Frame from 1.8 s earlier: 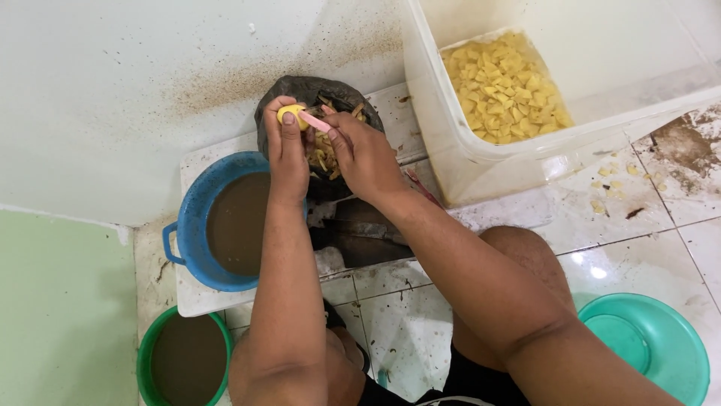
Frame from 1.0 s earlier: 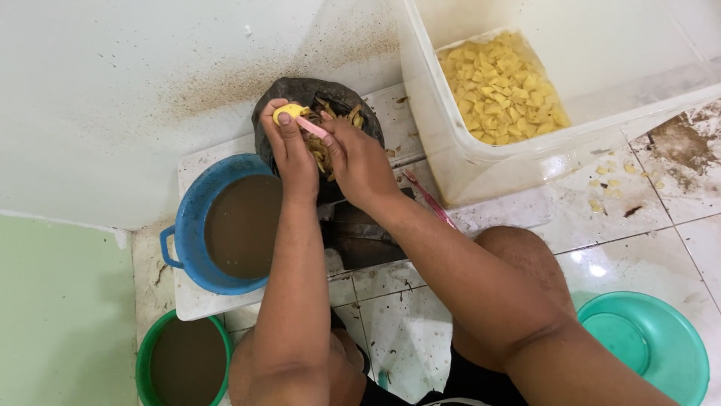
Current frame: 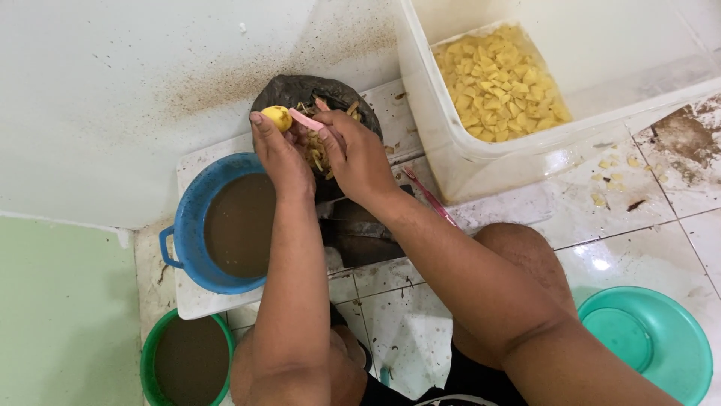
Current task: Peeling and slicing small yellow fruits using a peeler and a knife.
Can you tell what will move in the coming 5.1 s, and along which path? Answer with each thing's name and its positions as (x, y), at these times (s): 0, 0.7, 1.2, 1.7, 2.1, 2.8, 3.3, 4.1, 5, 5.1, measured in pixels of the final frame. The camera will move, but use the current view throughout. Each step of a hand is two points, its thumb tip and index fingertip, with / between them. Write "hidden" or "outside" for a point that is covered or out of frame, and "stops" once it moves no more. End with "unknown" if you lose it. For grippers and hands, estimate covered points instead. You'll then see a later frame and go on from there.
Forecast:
small yellow potato: (276, 118) (285, 117) (289, 117) (285, 114) (277, 127) (279, 122) (280, 122) (301, 190) (358, 243) (360, 239)
pink peeler: (310, 121) (306, 125) (312, 127) (306, 134) (308, 124) (302, 139) (308, 144) (386, 104) (391, 158) (391, 158)
kitchen knife: (375, 231) (375, 231) (375, 231) (375, 231) (375, 231) (375, 231) (375, 231) (375, 231) (427, 270) (443, 270)
left hand: (253, 120)/(277, 107) (268, 120)/(280, 101) (277, 123)/(281, 107) (271, 122)/(274, 105) (253, 122)/(276, 108) (254, 117)/(286, 116) (254, 119)/(282, 113) (314, 190)/(300, 175) (358, 249)/(350, 224) (354, 250)/(355, 225)
right hand: (325, 124)/(318, 109) (314, 129)/(308, 115) (321, 138)/(314, 128) (317, 146)/(309, 137) (323, 128)/(315, 118) (310, 144)/(306, 131) (317, 146)/(312, 138) (386, 121)/(386, 99) (432, 273)/(436, 260) (453, 277)/(453, 264)

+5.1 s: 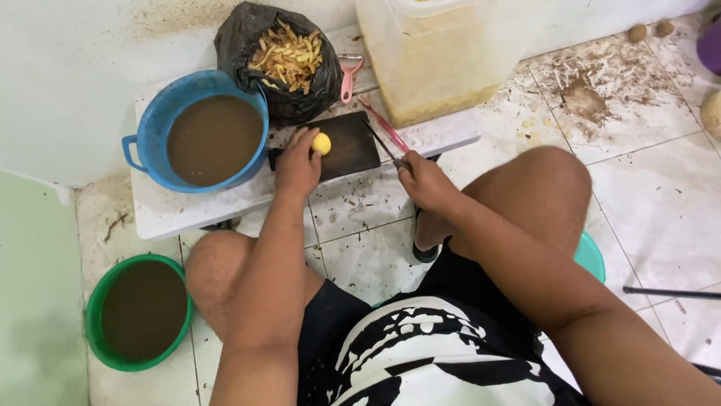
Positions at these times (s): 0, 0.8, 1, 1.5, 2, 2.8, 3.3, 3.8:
kitchen knife: (392, 157) (377, 171) (375, 180) (378, 173) (355, 173) (344, 175) (342, 171) (339, 167)
left hand: (316, 153)/(317, 131) (330, 155)/(322, 130) (329, 158)/(317, 128) (335, 148)/(326, 131) (325, 143)/(323, 132) stops
right hand: (401, 171)/(401, 166) (380, 181)/(385, 190) (373, 194)/(378, 203) (376, 191)/(375, 203) (359, 180)/(354, 203) (354, 183)/(350, 209) (349, 177)/(347, 205) (344, 169)/(341, 192)

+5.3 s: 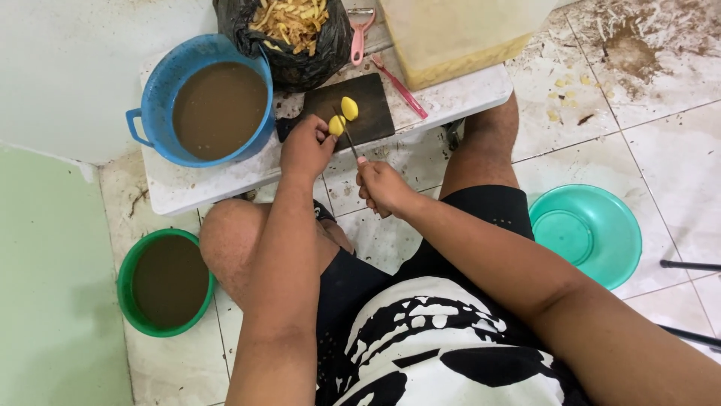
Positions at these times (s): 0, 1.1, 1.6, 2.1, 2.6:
kitchen knife: (354, 151) (353, 154) (353, 154) (354, 151) (369, 142)
left hand: (333, 139)/(326, 131) (330, 133)/(330, 121) (331, 132)/(331, 122) (331, 132)/(330, 123) (342, 132)/(335, 114)
right hand: (362, 157)/(357, 184) (364, 159)/(360, 188) (362, 160)/(360, 189) (365, 154)/(361, 181) (376, 145)/(371, 173)

